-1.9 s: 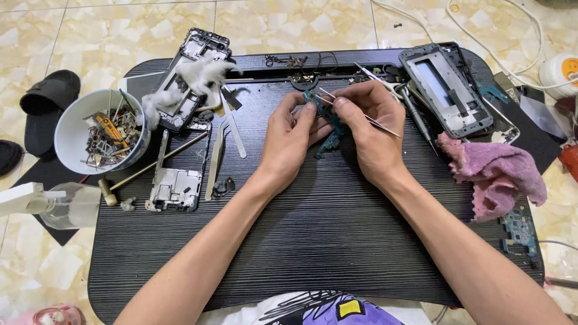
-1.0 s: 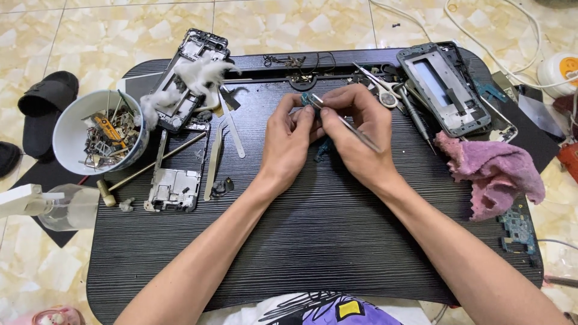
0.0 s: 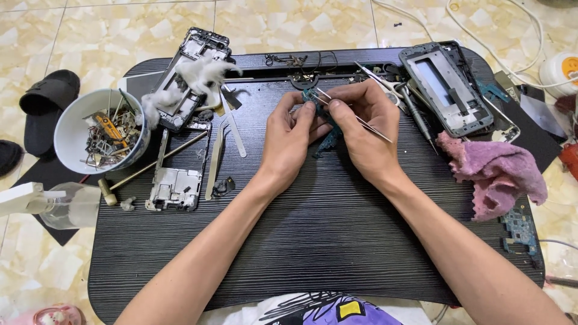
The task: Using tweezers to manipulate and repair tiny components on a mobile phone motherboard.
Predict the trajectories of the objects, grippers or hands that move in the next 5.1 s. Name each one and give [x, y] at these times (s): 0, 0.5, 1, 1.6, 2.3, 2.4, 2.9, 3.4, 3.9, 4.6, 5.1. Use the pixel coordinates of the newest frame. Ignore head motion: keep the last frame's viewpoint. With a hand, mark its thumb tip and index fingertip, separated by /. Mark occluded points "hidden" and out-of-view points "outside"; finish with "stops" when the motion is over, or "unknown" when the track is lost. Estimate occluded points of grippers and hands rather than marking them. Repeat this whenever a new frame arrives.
teal L-shaped phone motherboard: [323, 115] [319, 116] [322, 114] [321, 114] [322, 114] [321, 114] [319, 115] [319, 114] [321, 114] [312, 118] [310, 114]
pointed metal tweezers: [355, 116] [346, 122] [353, 120] [350, 119] [353, 118] [352, 119] [349, 122] [348, 123] [352, 119] [333, 134] [327, 143]
right hand: [335, 101]/[337, 94] [329, 109]/[331, 103] [335, 102]/[337, 99] [336, 102]/[338, 98] [333, 101]/[336, 96] [333, 101]/[336, 96] [330, 105]/[334, 102] [330, 105]/[333, 102] [333, 102]/[336, 99] [315, 111]/[318, 116] [311, 117]/[309, 120]

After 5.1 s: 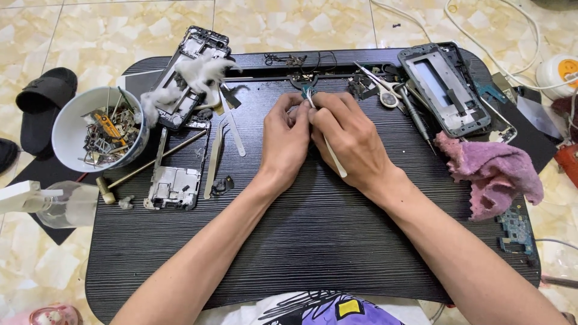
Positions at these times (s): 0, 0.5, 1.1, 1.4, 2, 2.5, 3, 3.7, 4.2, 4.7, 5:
teal L-shaped phone motherboard: [310, 113] [318, 110] [316, 106] [316, 107] [306, 106] [314, 105] [314, 105] [314, 105] [309, 106] [314, 109] [321, 117]
pointed metal tweezers: [327, 141] [349, 116] [348, 117] [351, 115] [335, 128] [348, 115] [348, 115] [347, 115] [341, 123] [346, 123] [355, 115]
left hand: [304, 103]/[312, 100] [298, 96]/[302, 97] [298, 99]/[303, 95] [299, 101]/[302, 98] [295, 104]/[297, 101] [298, 100]/[300, 97] [297, 100]/[300, 96] [298, 99]/[299, 95] [296, 103]/[299, 100] [294, 100]/[298, 99] [303, 100]/[304, 97]
right hand: [312, 116]/[310, 118] [337, 100]/[339, 97] [334, 100]/[335, 96] [334, 100]/[334, 96] [313, 112]/[313, 111] [327, 99]/[329, 93] [326, 99]/[328, 90] [332, 99]/[332, 94] [321, 106]/[324, 102] [326, 102]/[328, 100] [332, 97]/[334, 93]

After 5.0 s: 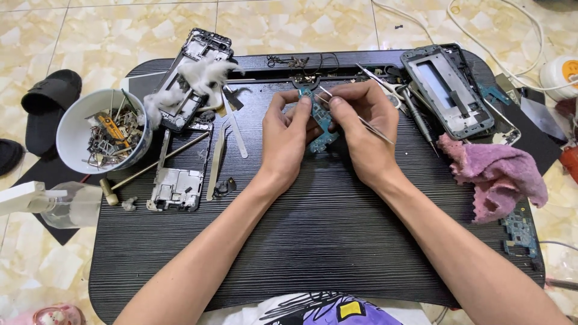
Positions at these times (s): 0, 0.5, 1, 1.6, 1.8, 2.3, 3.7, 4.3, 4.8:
pointed metal tweezers: [357, 117] [355, 114] [355, 114] [343, 127] [351, 121] [354, 115] [356, 114] [351, 121] [354, 122]
right hand: [333, 100]/[336, 96] [333, 98]/[337, 93] [333, 99]/[338, 93] [321, 109]/[325, 106] [331, 103]/[337, 98] [333, 99]/[340, 94] [334, 99]/[342, 95] [330, 104]/[337, 100] [333, 102]/[342, 102]

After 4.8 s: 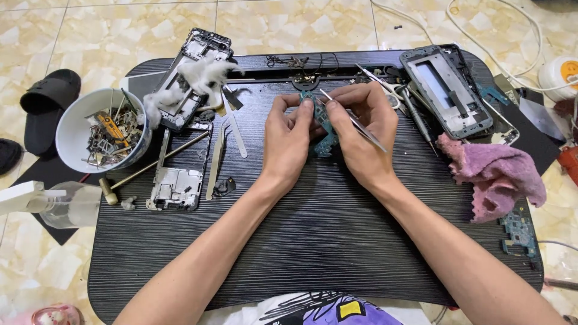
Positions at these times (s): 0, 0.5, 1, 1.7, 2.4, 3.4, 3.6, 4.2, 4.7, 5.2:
teal L-shaped phone motherboard: [323, 120] [324, 119] [325, 119] [318, 120] [326, 121] [324, 121] [324, 120] [325, 120] [323, 107] [304, 93]
pointed metal tweezers: [353, 122] [355, 117] [357, 115] [347, 128] [359, 119] [357, 116] [356, 117] [356, 117] [373, 111] [375, 110]
left hand: [305, 104]/[306, 100] [307, 100]/[308, 99] [308, 102]/[308, 99] [306, 107]/[307, 100] [310, 105]/[311, 101] [311, 102]/[313, 97] [310, 103]/[312, 98] [312, 100]/[314, 98] [323, 112]/[317, 86] [303, 92]/[284, 81]
right hand: [332, 102]/[341, 102] [333, 100]/[343, 98] [334, 99]/[342, 97] [325, 107]/[332, 110] [336, 98]/[346, 100] [331, 100]/[341, 98] [329, 101]/[341, 100] [329, 100]/[341, 98] [351, 85]/[358, 88] [356, 82]/[363, 86]

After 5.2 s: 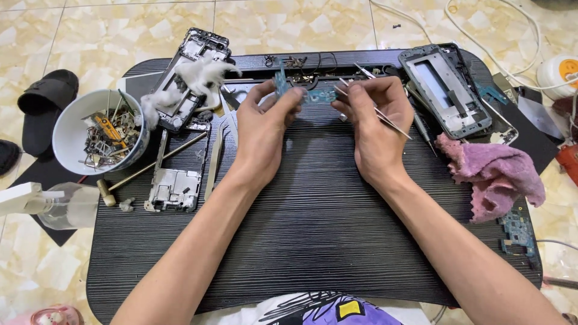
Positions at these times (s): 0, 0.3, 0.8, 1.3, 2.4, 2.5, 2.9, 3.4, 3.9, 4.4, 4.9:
teal L-shaped phone motherboard: [303, 93] [291, 93] [284, 87] [281, 88] stops
pointed metal tweezers: [374, 110] [365, 113] [371, 112] [362, 113] [354, 127] [352, 127] [359, 119] [361, 114] [354, 125] [357, 120] [357, 118]
left hand: [301, 92]/[282, 81] [280, 81]/[291, 73] [292, 87]/[283, 81] [289, 87]/[279, 85] [286, 88]/[277, 88] [286, 88]/[277, 88] [286, 89]/[279, 88] [285, 89]/[278, 89] stops
right hand: [354, 83]/[361, 87] [338, 98]/[349, 93] [337, 99]/[349, 96] [331, 102]/[343, 98] [324, 112]/[336, 114] [322, 111]/[334, 112] [329, 105]/[342, 106] [331, 102]/[343, 103] [319, 114]/[335, 113] [326, 108]/[339, 108] [325, 106]/[339, 107]

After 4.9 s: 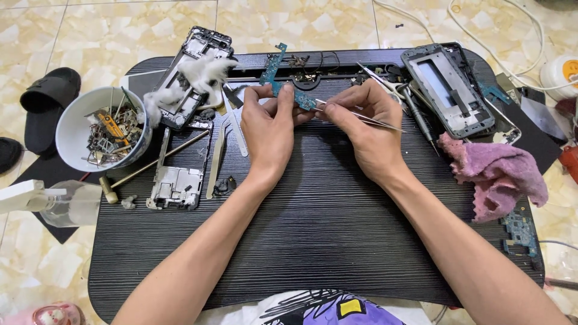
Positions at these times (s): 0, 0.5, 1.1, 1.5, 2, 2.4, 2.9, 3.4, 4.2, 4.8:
right hand: [328, 105]/[341, 106] [335, 98]/[347, 101] [323, 112]/[338, 113] [324, 108]/[339, 109] [328, 103]/[344, 105] [333, 100]/[345, 102] [337, 95]/[347, 98] [330, 101]/[342, 102] [323, 110]/[337, 110] [321, 108]/[333, 111]

